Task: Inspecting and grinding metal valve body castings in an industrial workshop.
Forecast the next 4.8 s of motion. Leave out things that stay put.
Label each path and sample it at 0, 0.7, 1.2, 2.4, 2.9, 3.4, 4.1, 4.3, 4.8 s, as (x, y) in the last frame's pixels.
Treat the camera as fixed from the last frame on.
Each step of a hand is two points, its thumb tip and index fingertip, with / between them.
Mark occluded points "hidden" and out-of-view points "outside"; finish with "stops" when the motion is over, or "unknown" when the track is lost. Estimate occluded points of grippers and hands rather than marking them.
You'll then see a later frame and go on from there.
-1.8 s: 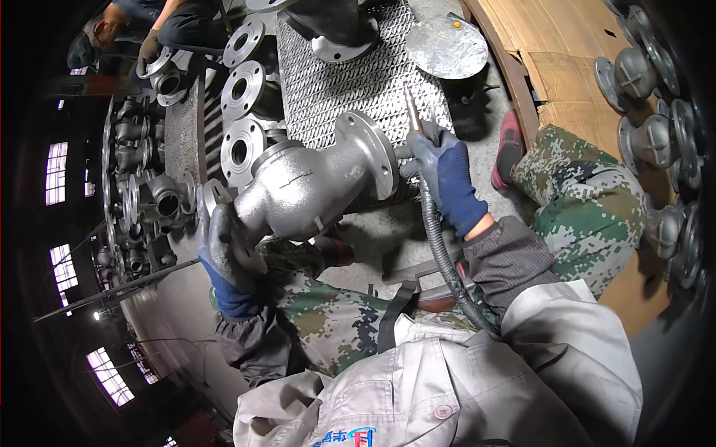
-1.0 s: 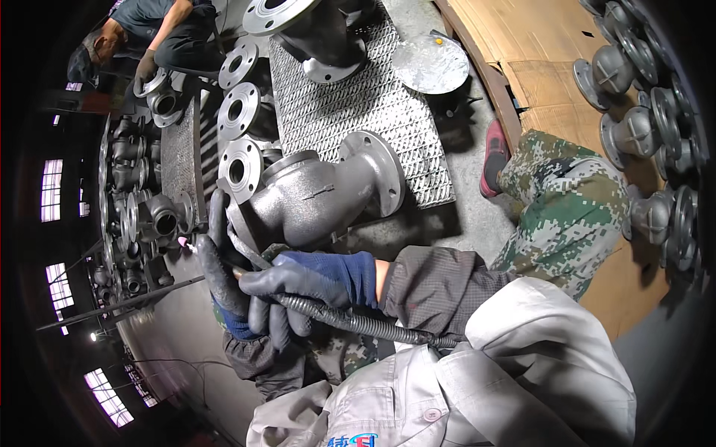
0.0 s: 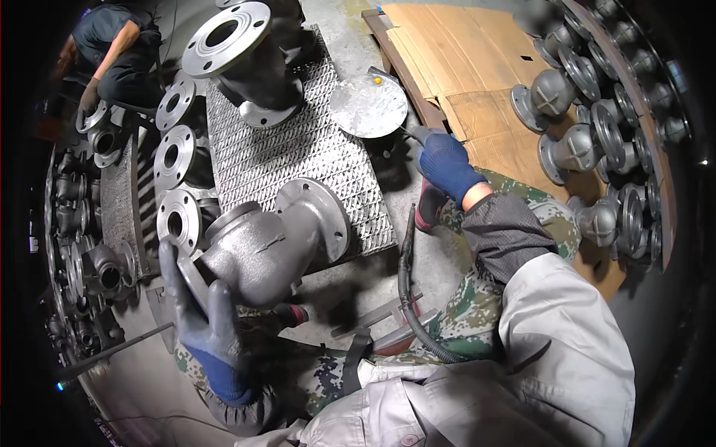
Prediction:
gray flanged valve body casting: (260, 255) (256, 251) (255, 252) (241, 267) stops
thin metal scraper blade: (412, 134) (409, 136) (405, 135) (278, 258) (278, 258) (278, 259) (278, 257) stops
left hand: (212, 286)/(169, 244) (191, 292)/(167, 259) (187, 293)/(172, 260) (176, 311)/(170, 282) (180, 309)/(164, 278) (181, 307)/(155, 282) (185, 307)/(174, 275) (180, 306)/(173, 276) (187, 301)/(180, 280)
right hand: (416, 142)/(411, 133) (415, 148)/(409, 134) (411, 146)/(405, 133) (317, 274)/(281, 246) (314, 274)/(276, 247) (316, 278)/(288, 255) (311, 279)/(280, 247) (310, 283)/(278, 247) (312, 274)/(279, 243)

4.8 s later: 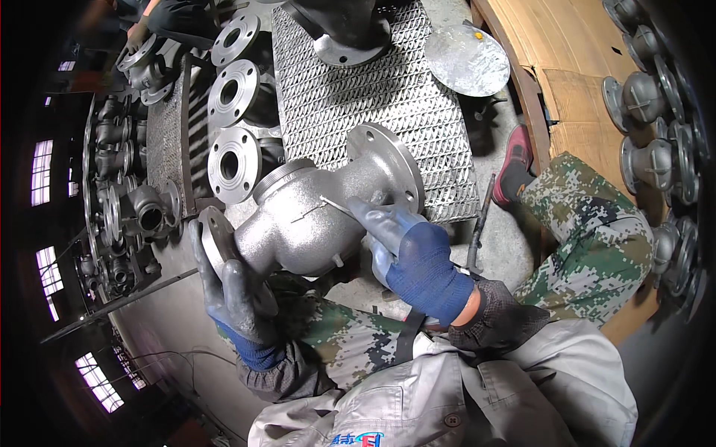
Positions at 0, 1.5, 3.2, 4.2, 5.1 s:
gray flanged valve body casting: (305, 220) (301, 218) (366, 182) (375, 170) (372, 169)
thin metal scraper blade: (347, 210) (327, 174) hidden (382, 160) (380, 163)
left hand: (235, 260)/(229, 238) (232, 264)/(224, 231) (286, 163)/(276, 145) (294, 139)/(284, 129) (299, 140)/(285, 126)
right hand: (386, 239)/(354, 199) (323, 194)/(344, 151) (462, 176)/(456, 160) (429, 144)/(373, 144) (432, 144)/(377, 152)

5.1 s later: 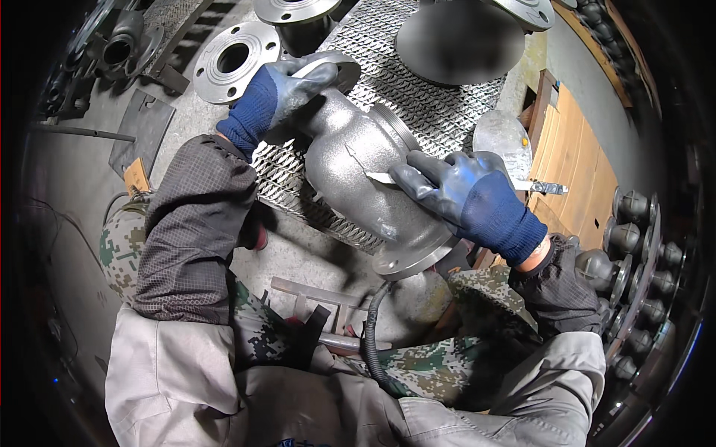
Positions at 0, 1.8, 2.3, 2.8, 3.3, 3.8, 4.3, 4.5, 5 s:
gray flanged valve body casting: (362, 170) (363, 170) (362, 170) (363, 170) (360, 169) (360, 169) (361, 169) (361, 168) (367, 187)
thin metal scraper blade: (388, 178) (389, 175) (387, 169) (394, 161) (399, 174) (401, 180) (401, 179) (436, 153) (470, 218)
left hand: (324, 92)/(320, 67) (336, 80)/(317, 69) (334, 82)/(322, 65) (330, 82)/(318, 66) (332, 78)/(322, 67) (324, 78)/(319, 67) (328, 88)/(324, 65) (339, 80)/(333, 61) (313, 97)/(311, 92)
right hand: (442, 197)/(396, 167) (444, 195)/(407, 179) (432, 185)/(392, 164) (444, 184)/(401, 156) (444, 187)/(403, 164) (453, 187)/(410, 169) (448, 183)/(411, 164) (466, 172)/(440, 145) (457, 224)/(489, 195)

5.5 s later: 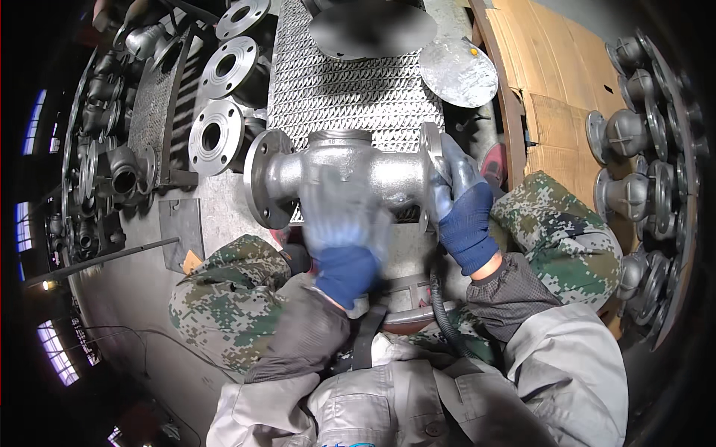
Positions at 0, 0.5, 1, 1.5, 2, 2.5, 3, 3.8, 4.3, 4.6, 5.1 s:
gray flanged valve body casting: (345, 173) (344, 181) (344, 181) (342, 186) (285, 214) (282, 219) (286, 223) (290, 183) (282, 211) (279, 212) (290, 214)
thin metal scraper blade: (443, 168) (444, 174) (445, 175) (414, 227) (389, 267) (387, 261) (401, 269) (388, 258) (413, 253) (432, 248) (494, 192)
left hand: (375, 210)/(360, 165) (277, 215)/(247, 180) (250, 202)/(256, 194) (263, 178)/(253, 151) (196, 222)/(190, 182) (202, 251)/(186, 201) (218, 247)/(190, 225) (190, 208)/(183, 165) (201, 246)/(196, 211) (209, 226)/(202, 195) (218, 220)/(216, 195)
right hand: (434, 176)/(445, 136) (439, 178)/(446, 138) (441, 178)/(447, 142) (449, 189)/(433, 184) (400, 181)/(378, 184) (394, 175)/(372, 181) (408, 180)/(386, 183) (415, 179)/(392, 178) (402, 173)/(385, 178) (431, 150)/(410, 168) (483, 185)/(460, 193)

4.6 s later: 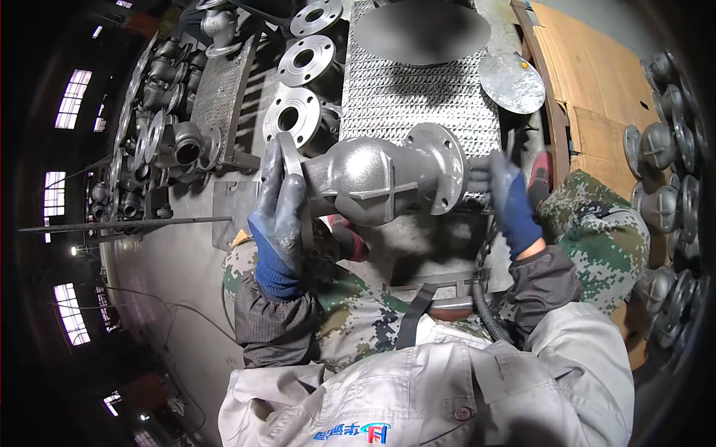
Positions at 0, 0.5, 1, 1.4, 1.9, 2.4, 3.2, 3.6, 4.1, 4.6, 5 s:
gray flanged valve body casting: (365, 181) (380, 179) (365, 189) (383, 197) (379, 183) (385, 191) (389, 183) (394, 186) (383, 180) stops
pen-style die grinder with hose: (509, 213) (510, 210) (479, 215) (443, 221) (374, 232) (312, 224) (369, 222) (372, 212) (378, 215) (381, 197) (374, 206)
thin metal scraper blade: (488, 237) (543, 191) hidden hidden hidden (361, 215) (402, 209) (390, 206) (392, 198) (407, 180) (398, 199)
left hand: (296, 185)/(294, 158) (311, 177)/(316, 153) (376, 188)/(355, 158) (372, 166)/(321, 124) (320, 185)/(315, 137) (296, 194)/(308, 147) (308, 182)/(302, 145) (314, 191)/(313, 170) (354, 253)/(334, 158) (332, 186)/(361, 166) (294, 180)/(291, 139)
right hand: (492, 147)/(472, 164) (534, 183)/(513, 191) (511, 190)/(512, 187) (484, 161)/(482, 147) (392, 230)/(379, 207) (315, 252)/(330, 258) (377, 257)/(370, 265) (396, 255)/(396, 255) (416, 230)/(424, 222) (420, 213)/(418, 213) (411, 227)/(410, 223)

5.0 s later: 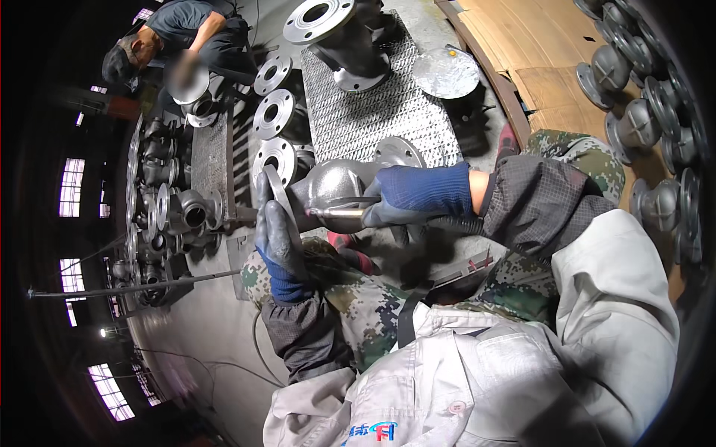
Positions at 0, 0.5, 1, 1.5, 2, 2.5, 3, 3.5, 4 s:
gray flanged valve body casting: (341, 188) (345, 189) (348, 180) (338, 151) (326, 135) (338, 163) (335, 169) (338, 167) (341, 169)
pen-style die grinder with hose: (341, 212) (340, 210) (459, 117) (459, 120) (457, 122) (434, 135) (262, 203) (280, 216) (480, 157)
thin metal scraper blade: (356, 200) (360, 198) (498, 121) (498, 121) (495, 122) (484, 139) (293, 197) (286, 245) (495, 127)
left hand: (273, 206)/(266, 177) (269, 204)/(267, 176) (280, 189)/(278, 164) (274, 162)/(278, 133) (271, 128)/(271, 104) (278, 181)/(255, 148) (227, 202)/(251, 166) (252, 180)/(264, 155) (330, 169)/(289, 138)
right hand: (370, 218)/(375, 218) (367, 217)/(368, 221) (487, 136)/(461, 141) (484, 161)/(460, 136) (477, 146)/(456, 142) (455, 148)/(438, 159) (283, 222)/(283, 228) (295, 230)/(313, 220) (476, 133)/(480, 130)

